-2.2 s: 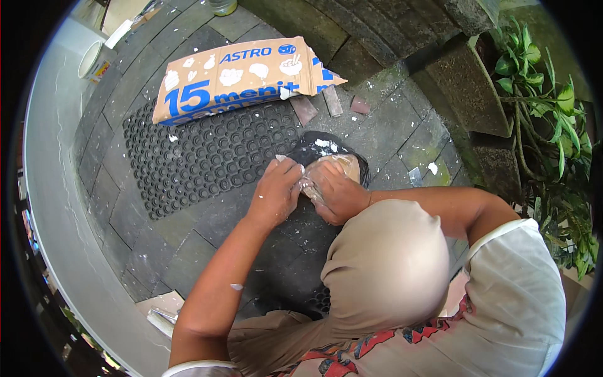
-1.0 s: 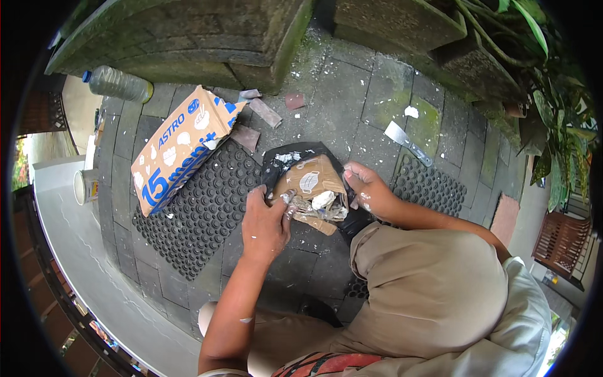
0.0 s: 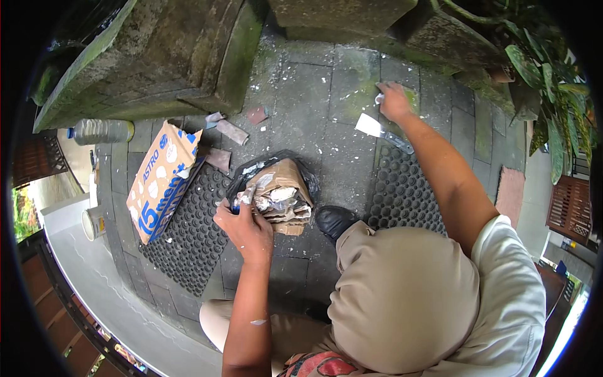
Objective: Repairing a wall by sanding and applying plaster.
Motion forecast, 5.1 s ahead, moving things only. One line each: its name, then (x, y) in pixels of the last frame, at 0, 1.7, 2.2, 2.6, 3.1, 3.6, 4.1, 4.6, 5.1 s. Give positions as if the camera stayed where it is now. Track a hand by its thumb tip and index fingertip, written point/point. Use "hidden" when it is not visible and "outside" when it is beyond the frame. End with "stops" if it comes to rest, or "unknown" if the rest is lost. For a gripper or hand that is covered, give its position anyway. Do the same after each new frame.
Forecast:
black plastic bag: (264, 172) (250, 178) (254, 175) (253, 184) (249, 187) (260, 169) (256, 167) (248, 149) (265, 151)
crumpled brown paper bundle: (281, 196) (285, 207) (281, 202) (273, 213) (272, 212) (261, 165) (253, 162) (245, 142) (248, 143)
left hand: (249, 212)/(247, 191) (254, 206)/(251, 195) (258, 205)/(253, 198) (256, 223)/(243, 206) (247, 216)/(223, 209) (227, 180)/(216, 186) (227, 187)/(216, 189) (218, 176)/(204, 176) (252, 172)/(232, 167)
right hand: (380, 98)/(379, 87) (268, 185)/(262, 176) (286, 160)/(280, 152) (269, 164)/(270, 148) (304, 199)/(309, 174) (277, 112)/(280, 111) (283, 125)/(279, 124) (270, 101)/(269, 81) (274, 132)/(270, 103)

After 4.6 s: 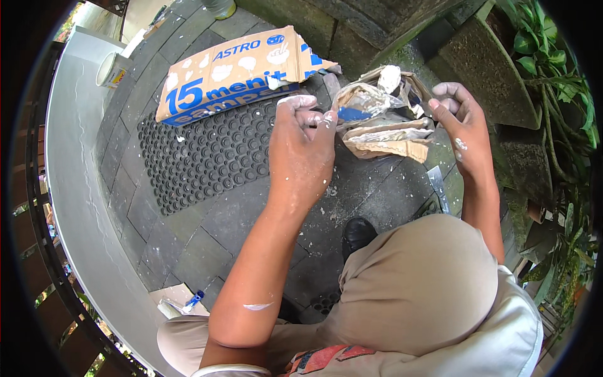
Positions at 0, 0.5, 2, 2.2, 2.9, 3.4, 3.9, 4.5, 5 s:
black plastic bag: (382, 123) (375, 135) (339, 130) (336, 129) (334, 124) (333, 125) (348, 116) (360, 122) (367, 122)
crumpled brown paper bundle: (383, 115) (367, 116) (368, 115) (367, 113) (371, 123) (371, 124) (373, 135) (366, 143) (370, 139)
left hand: (337, 120)/(311, 107) (350, 142)/(338, 123) (364, 165)/(365, 158) (365, 167)/(360, 155) (372, 174)/(354, 142) (363, 159)/(357, 157) (360, 158)/(353, 149) (362, 173)/(358, 155) (361, 163)/(353, 160)
right hand: (429, 105)/(434, 90) (392, 127)/(407, 102) (382, 138)/(386, 127) (382, 135)/(386, 132) (389, 129)/(390, 124) (376, 100)/(378, 83) (374, 143)/(379, 130) (362, 146)/(367, 132) (395, 170)/(392, 155)

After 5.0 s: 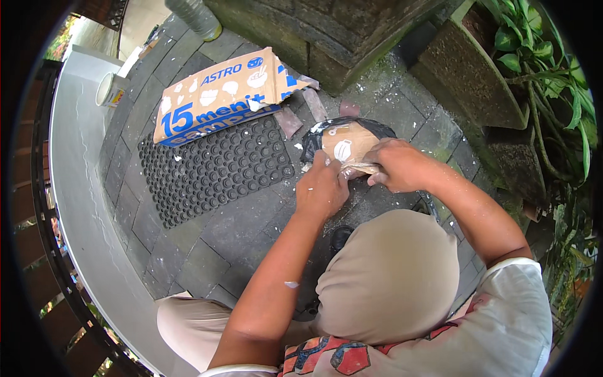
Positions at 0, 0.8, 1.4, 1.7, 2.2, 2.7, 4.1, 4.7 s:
black plastic bag: (347, 134) (348, 138) (347, 143) (350, 153) (350, 147) (332, 139) (322, 162) (330, 154)
crumpled brown paper bundle: (351, 151) (342, 149) (340, 152) (356, 155) (364, 143) (349, 141) (349, 168) (364, 174)
left hand: (342, 174)/(336, 172) (336, 163)/(318, 152) (314, 166)/(303, 163) (347, 132)/(349, 127) (340, 138)/(346, 130) (354, 175)/(348, 156) (348, 164)/(310, 149) (369, 183)/(320, 150)
right hand: (376, 179)/(373, 165) (343, 130)/(350, 111) (337, 123)/(345, 113) (339, 121)/(342, 110) (386, 137)/(403, 143) (384, 132)/(387, 131) (336, 127)/(337, 109) (318, 135)/(319, 129)

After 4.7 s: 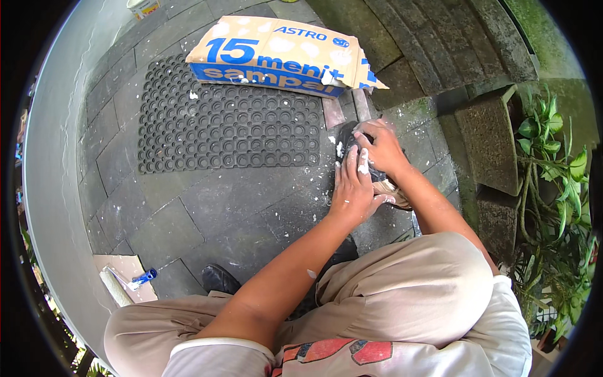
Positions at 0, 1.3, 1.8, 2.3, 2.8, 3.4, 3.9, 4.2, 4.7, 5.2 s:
black plastic bag: (366, 158) (373, 155) (378, 148) (372, 151) (373, 164) stops
crumpled brown paper bundle: (388, 188) (394, 180) (394, 162) (400, 175) (400, 182) stops
brown ASTRO paper bag with blue print: (278, 57) (278, 57) (278, 57) (278, 57) (269, 55) (269, 85) (267, 95) (267, 106) (275, 92) (304, 120)
left hand: (387, 198)/(359, 151) (374, 196)/(376, 164) (368, 179)/(374, 156) (375, 191)/(380, 158) (295, 120)/(267, 115) (249, 110)/(240, 127) (263, 99)/(261, 102) (260, 105)/(262, 97) (262, 89)/(251, 88) (301, 113)/(308, 124)
right hand: (359, 138)/(359, 132) (454, 130)/(411, 113) (391, 179)/(422, 138) (426, 160)/(436, 137) (325, 100)/(301, 44) (282, 104)/(285, 78) (295, 109)/(301, 65) (292, 114)/(303, 71) (287, 106)/(287, 103) (329, 159)/(307, 152)

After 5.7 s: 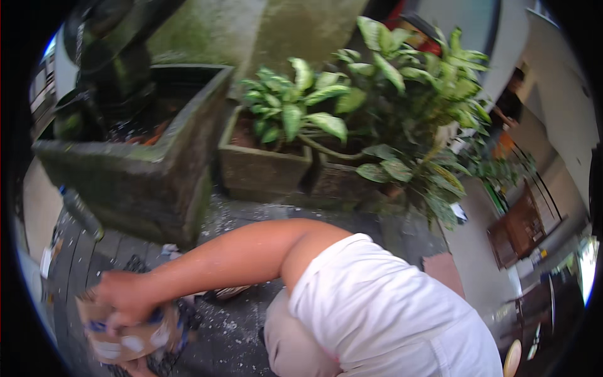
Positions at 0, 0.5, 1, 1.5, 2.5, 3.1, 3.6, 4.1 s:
brown ASTRO paper bag with blue print: (132, 330) (118, 287) (132, 307) (118, 324) (121, 317) (125, 370) stops
left hand: (121, 312)/(128, 302) (108, 307)/(105, 297) (113, 327)/(93, 329) (115, 334)/(119, 303) (118, 308)/(125, 294) (137, 363)/outside (140, 365)/outside (142, 367)/outside
right hand: (128, 339)/(114, 322) (114, 274)/(134, 250) (103, 290)/(117, 274) (104, 320)/(115, 322) (126, 273)/(119, 235) (159, 340)/(151, 343) (163, 343)/(160, 350) (111, 307)/(110, 306)

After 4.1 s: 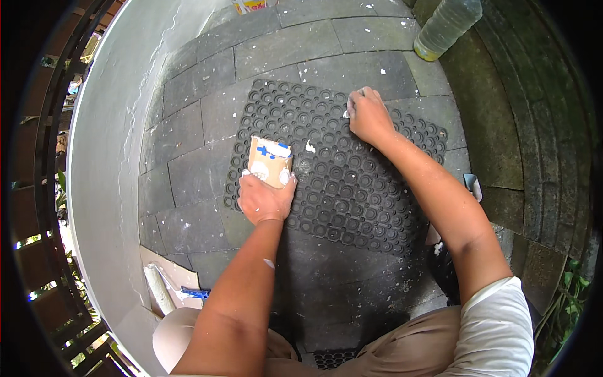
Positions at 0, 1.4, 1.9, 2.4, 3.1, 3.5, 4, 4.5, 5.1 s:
brown ASTRO paper bag with blue print: (269, 165) (270, 164) (270, 163) (270, 163) (271, 162) (260, 157) (312, 150) (459, 336) (494, 300)
left hand: (290, 178)/(252, 177) (291, 179)/(252, 178) (292, 177)/(252, 177) (292, 176)/(254, 178) (293, 175)/(255, 176) (285, 170)/(245, 172) (342, 163)/(301, 141) (456, 338)/(465, 322) (492, 315)/(495, 286)
right hand: (353, 108)/(354, 106) (354, 109)/(351, 104) (317, 145)/(311, 140) (317, 149)/(309, 143) (322, 137)/(324, 135) (476, 244)/(477, 247) (478, 298)/(479, 292) (460, 349)/(507, 307) (502, 302)/(513, 282)

